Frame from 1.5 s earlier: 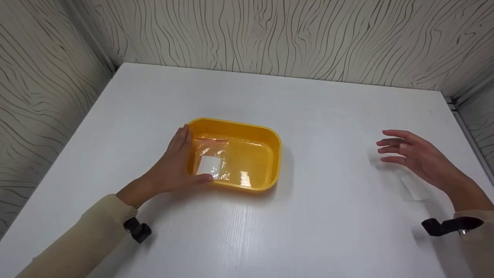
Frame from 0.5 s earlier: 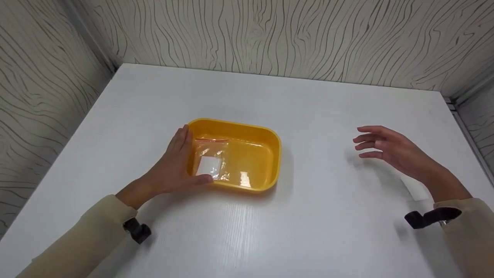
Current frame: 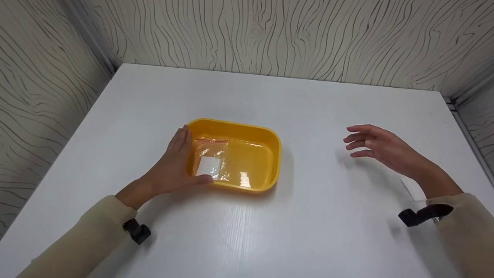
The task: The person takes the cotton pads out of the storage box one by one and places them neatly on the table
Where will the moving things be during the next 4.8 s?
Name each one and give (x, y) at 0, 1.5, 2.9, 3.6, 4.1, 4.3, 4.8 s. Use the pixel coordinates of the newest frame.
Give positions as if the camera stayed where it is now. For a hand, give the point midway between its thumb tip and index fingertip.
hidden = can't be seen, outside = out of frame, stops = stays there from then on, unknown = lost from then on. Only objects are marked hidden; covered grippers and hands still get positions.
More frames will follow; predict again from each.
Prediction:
right hand: (361, 143) (340, 143) (314, 135) (297, 135) (282, 140) (278, 139) (270, 139)

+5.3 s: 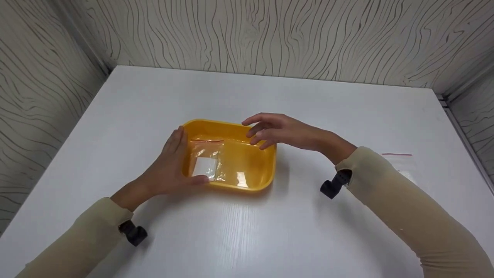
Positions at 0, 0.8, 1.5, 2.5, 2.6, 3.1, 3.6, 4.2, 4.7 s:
right hand: (256, 137) (246, 134) (234, 136) (221, 137) (221, 139) (219, 142) (218, 150) (214, 149) (213, 147)

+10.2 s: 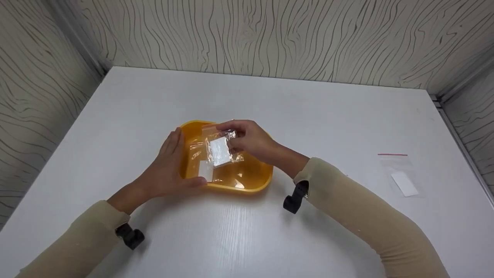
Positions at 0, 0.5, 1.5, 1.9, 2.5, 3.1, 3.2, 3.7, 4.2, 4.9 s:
cotton pad in clear zip bag: (222, 148) (224, 146) (236, 141) (242, 141) (252, 141) (261, 142) (264, 142) (273, 143) (283, 143) (294, 144)
right hand: (228, 144) (231, 143) (244, 139) (250, 139) (260, 139) (270, 140) (272, 141) (282, 140) (292, 141) (303, 142)

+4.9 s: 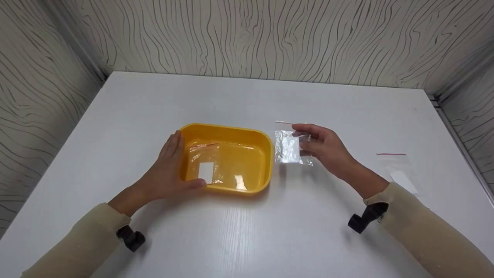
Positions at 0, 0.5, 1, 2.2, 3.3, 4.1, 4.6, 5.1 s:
cotton pad in clear zip bag: (293, 145) (300, 148) (310, 148) (329, 153) (347, 158) (358, 161) (365, 167) (367, 169)
right hand: (301, 143) (310, 147) (319, 147) (337, 151) (354, 156) (365, 159) (371, 163) (374, 160)

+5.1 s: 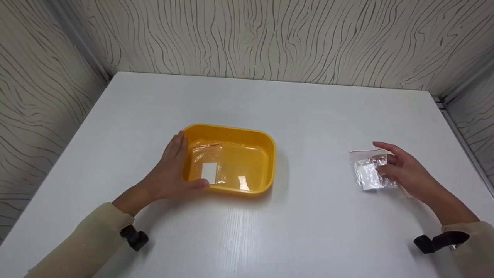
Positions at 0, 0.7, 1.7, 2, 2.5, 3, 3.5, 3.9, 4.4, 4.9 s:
right hand: (378, 162) (389, 157) (393, 161) (396, 156) (398, 151) (401, 145) (398, 143) (399, 144) (398, 145) (391, 146)

